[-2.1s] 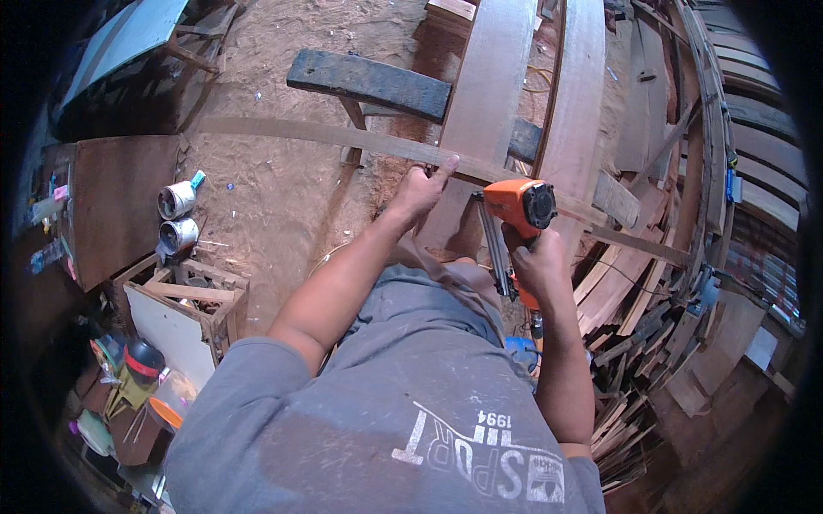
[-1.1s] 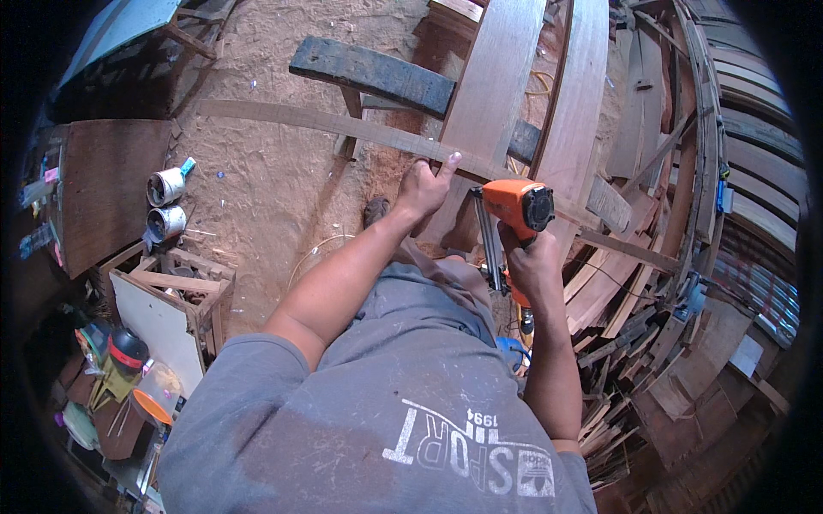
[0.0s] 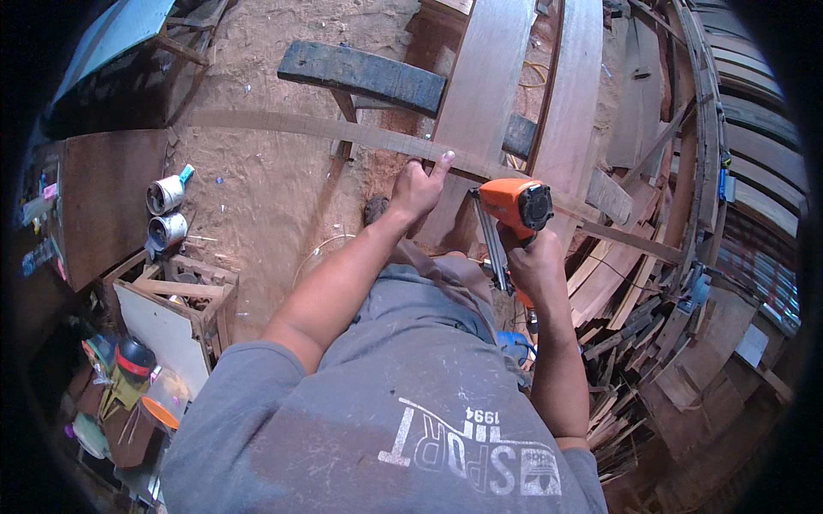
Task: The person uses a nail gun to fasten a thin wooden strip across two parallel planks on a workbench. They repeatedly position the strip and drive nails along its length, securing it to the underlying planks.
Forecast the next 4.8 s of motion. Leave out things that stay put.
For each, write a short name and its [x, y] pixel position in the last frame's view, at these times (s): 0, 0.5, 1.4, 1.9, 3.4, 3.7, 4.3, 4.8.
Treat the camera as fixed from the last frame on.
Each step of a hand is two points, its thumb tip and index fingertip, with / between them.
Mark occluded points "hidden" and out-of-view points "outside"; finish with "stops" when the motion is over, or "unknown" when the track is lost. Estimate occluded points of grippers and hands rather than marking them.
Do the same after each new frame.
orange nail gun: [513, 208] [503, 210] [519, 265] [514, 257] [505, 219] [504, 221] [508, 223] [500, 227]
left hand: [452, 154]/[428, 170] [448, 157]/[423, 167] [415, 154]/[404, 166] [412, 155]/[407, 164] [445, 165]/[426, 174] stops
right hand: [503, 228]/[508, 227] [499, 231]/[506, 229] [504, 281]/[508, 279] [499, 274]/[505, 267] [491, 243]/[501, 236] [491, 243]/[501, 237] [496, 239]/[503, 241] [489, 249]/[498, 246]

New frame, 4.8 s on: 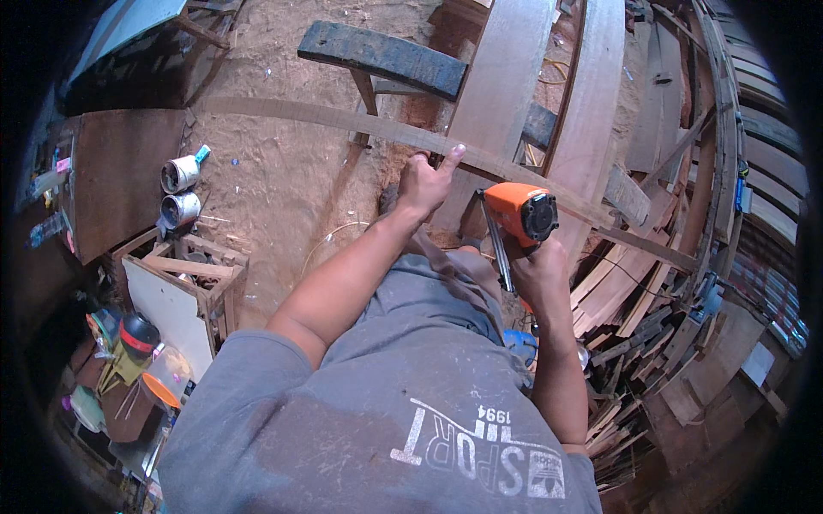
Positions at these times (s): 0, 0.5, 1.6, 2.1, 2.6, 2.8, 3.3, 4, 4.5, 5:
orange nail gun: [518, 215] [519, 216] [512, 224] [519, 229] [513, 236] [512, 237] [512, 233] [507, 235] [545, 310] [570, 307]
left hand: [460, 150]/[442, 156] [459, 150]/[444, 153] [463, 149]/[443, 156] [463, 148]/[447, 150] [458, 150]/[443, 153] [460, 149]/[443, 154] [462, 149]/[444, 155] [458, 150]/[440, 154] [455, 147]/[440, 149] [428, 333]/[413, 310]
right hand: [505, 237]/[514, 235] [507, 236]/[513, 234] [502, 245]/[508, 238] [503, 248]/[514, 244] [502, 254]/[509, 249] [498, 257]/[508, 251] [499, 258]/[507, 251] [499, 259]/[509, 253] [526, 319]/[541, 304] [554, 324]/[563, 313]

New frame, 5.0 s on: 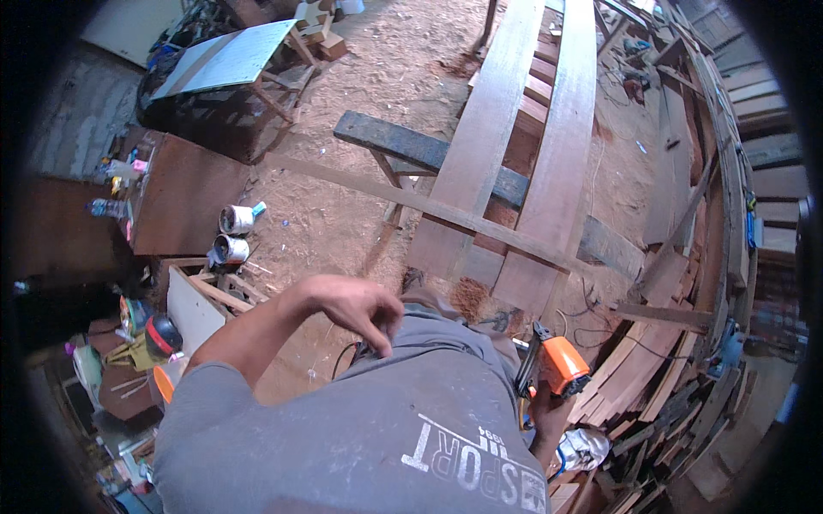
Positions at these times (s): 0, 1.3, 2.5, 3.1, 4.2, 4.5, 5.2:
orange nail gun: [559, 366] [587, 355] [548, 292] [548, 284] [552, 273] stops
long thin wooden strip: [417, 202] [417, 202] [451, 172] [446, 173] [440, 166] stops
left hand: [392, 345]/[387, 330] [479, 306]/[473, 292] [497, 203]/[494, 184] [488, 189]/[479, 174] stops
right hand: [541, 382]/[552, 372] [576, 371]/[579, 358] [533, 303]/[538, 310] [537, 301]/[544, 298] [543, 289]/[550, 283] stops

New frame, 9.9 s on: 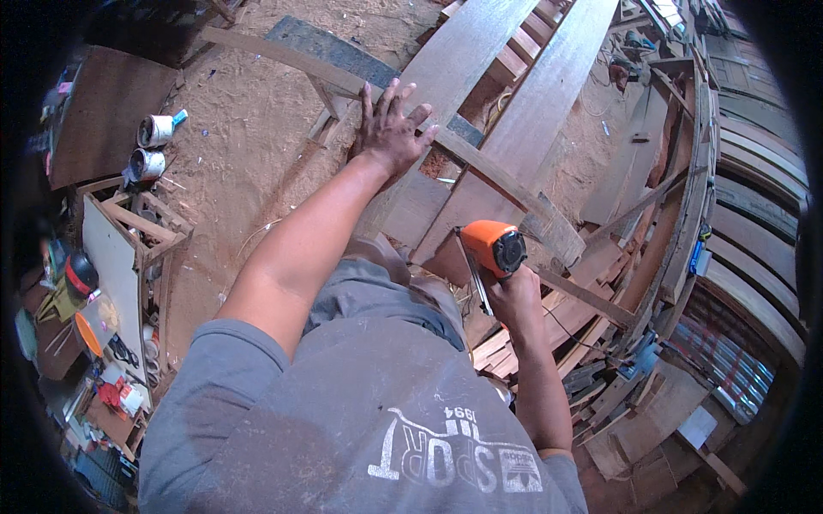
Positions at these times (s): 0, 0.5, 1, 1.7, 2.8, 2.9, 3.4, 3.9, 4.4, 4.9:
orange nail gun: [491, 249] [491, 251] [489, 276] [481, 264] [472, 266] [474, 261] [475, 266] stops
right hand: [485, 267]/[488, 258] [479, 268]/[487, 262] [473, 291]/[477, 284] [463, 278]/[470, 275] [464, 288]/[469, 281] [463, 282]/[468, 276] [468, 287]/[471, 278] [465, 288]/[470, 285] [466, 290]/[472, 287] [460, 286]/[465, 274]

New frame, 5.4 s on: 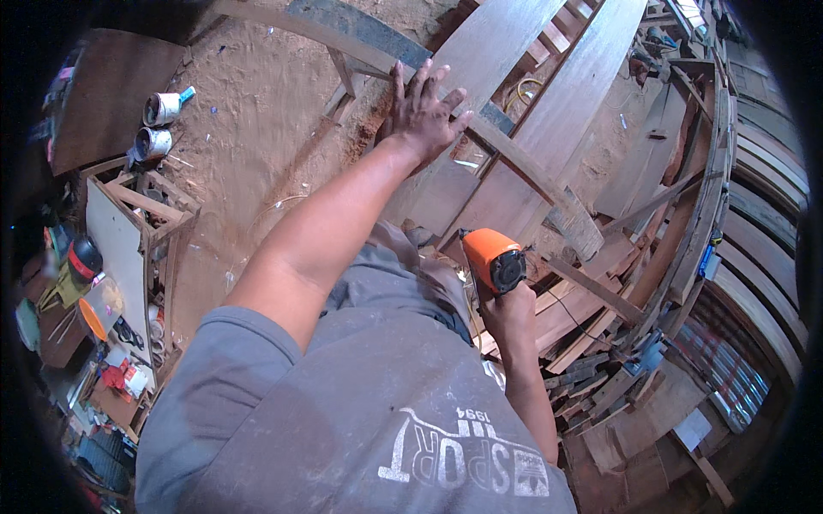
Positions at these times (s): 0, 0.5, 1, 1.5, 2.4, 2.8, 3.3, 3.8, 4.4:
orange nail gun: [494, 261] [494, 265] [495, 269] [495, 274] [502, 269] [510, 274] [514, 264] [516, 259] [515, 251]
right hand: [480, 277]/[485, 273] [482, 282]/[486, 277] [483, 287]/[488, 284] [483, 292]/[488, 282] [489, 281]/[494, 280] [492, 283]/[499, 280] [496, 272]/[501, 275] [495, 267]/[502, 265] [498, 263]/[505, 265]

